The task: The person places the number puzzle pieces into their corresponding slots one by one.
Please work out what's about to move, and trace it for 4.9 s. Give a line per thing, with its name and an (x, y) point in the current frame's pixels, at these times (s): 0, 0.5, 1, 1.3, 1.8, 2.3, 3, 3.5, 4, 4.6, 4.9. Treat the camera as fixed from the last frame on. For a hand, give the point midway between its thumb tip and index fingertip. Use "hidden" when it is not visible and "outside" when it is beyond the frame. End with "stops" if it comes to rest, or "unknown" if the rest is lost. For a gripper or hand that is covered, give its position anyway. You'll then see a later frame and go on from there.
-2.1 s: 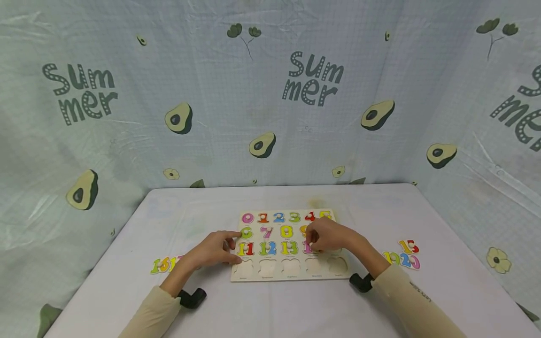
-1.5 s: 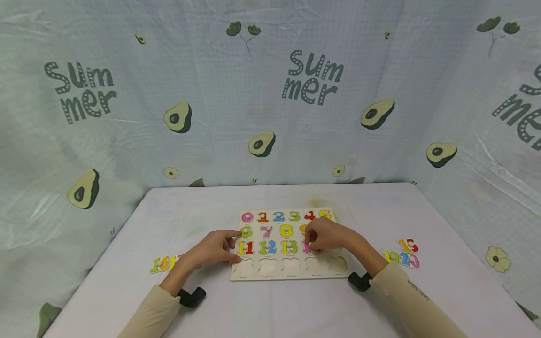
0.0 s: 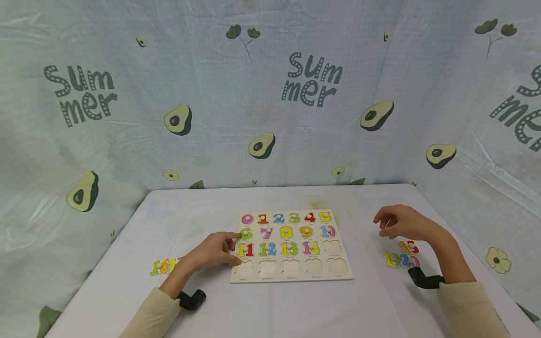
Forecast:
orange and red number 15 puzzle piece: (409, 247) (409, 247) (409, 247) (409, 248) (408, 248) (408, 248) (403, 240) (395, 236) (380, 233) (360, 231) (347, 235)
right hand: (373, 230) (397, 233) (402, 241) (404, 245) (405, 246) (406, 246) (400, 240) (392, 236) (376, 234) (355, 232) (343, 236)

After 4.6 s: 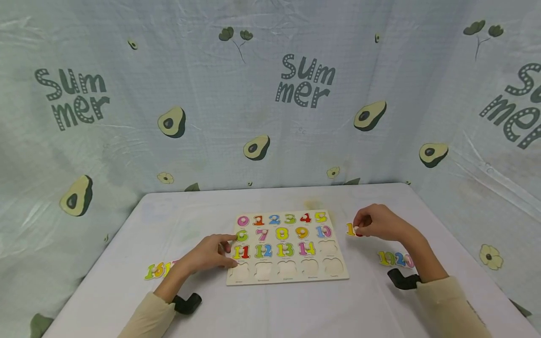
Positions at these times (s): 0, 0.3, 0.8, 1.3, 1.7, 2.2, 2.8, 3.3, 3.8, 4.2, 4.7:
orange and red number 15 puzzle piece: (355, 230) (342, 235) (330, 244) (327, 247) stops
right hand: (351, 232) (338, 236) (327, 243) (325, 246) (323, 248) (323, 249) (324, 249) (327, 248) (331, 249) stops

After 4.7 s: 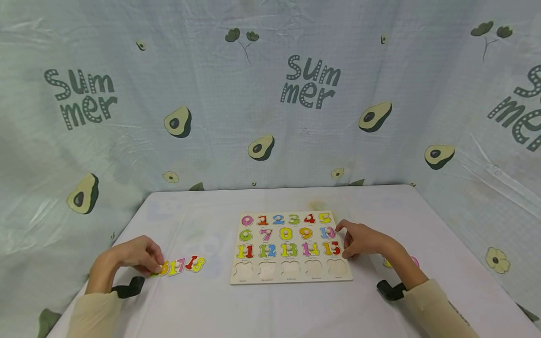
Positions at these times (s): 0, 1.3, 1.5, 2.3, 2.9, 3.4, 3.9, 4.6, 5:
green and orange number 16 puzzle piece: (161, 269) (189, 253) (202, 251) (243, 262) (245, 270) stops
left hand: (159, 266) (186, 254) (199, 252) (239, 263) (241, 271) (240, 272) (242, 273) (242, 271) (237, 259)

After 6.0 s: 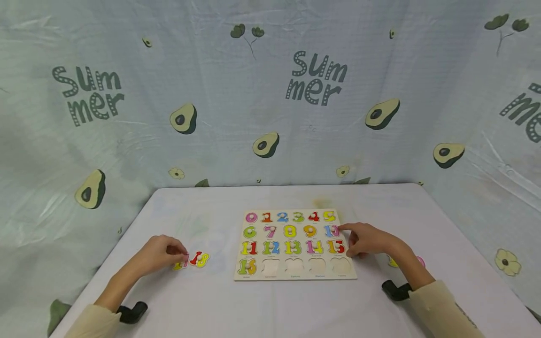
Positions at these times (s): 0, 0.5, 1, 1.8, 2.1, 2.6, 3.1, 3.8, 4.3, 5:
yellow and pink number 17 puzzle piece: (181, 263) (182, 263) (180, 261) (202, 251) (219, 249) (247, 252) (265, 256) (272, 265) stops
left hand: (184, 259) (182, 263) (179, 261) (201, 253) (218, 251) (246, 253) (265, 257) (271, 265) stops

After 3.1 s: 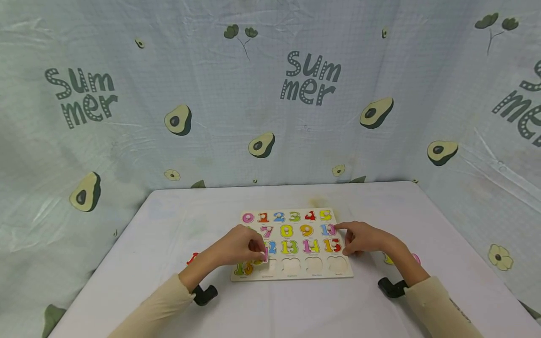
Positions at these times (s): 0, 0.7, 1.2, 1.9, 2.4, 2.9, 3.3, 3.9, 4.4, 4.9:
yellow and pink number 17 puzzle piece: (261, 256) (268, 265) stops
left hand: (261, 258) (268, 265) (268, 268) (269, 268) (265, 258) (222, 239) (198, 253) (196, 262) stops

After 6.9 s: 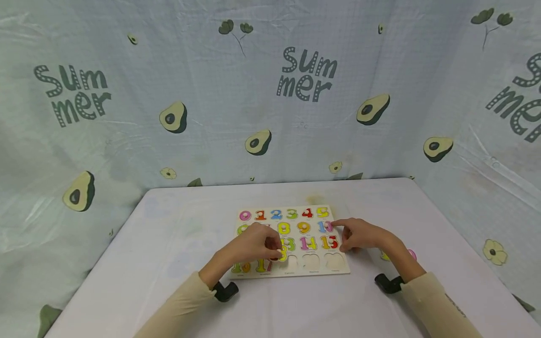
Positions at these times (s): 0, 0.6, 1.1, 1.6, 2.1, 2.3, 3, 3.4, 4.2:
red and yellow number 18 puzzle piece: (280, 254) (289, 263) stops
left hand: (277, 255) (287, 263) (287, 263) (288, 265) (289, 261) (281, 249) (236, 224) (236, 229) (238, 231)
right hand: (331, 238) (331, 238) (331, 238) (331, 238) (331, 238) (331, 238) (333, 235) (348, 230) (382, 253)

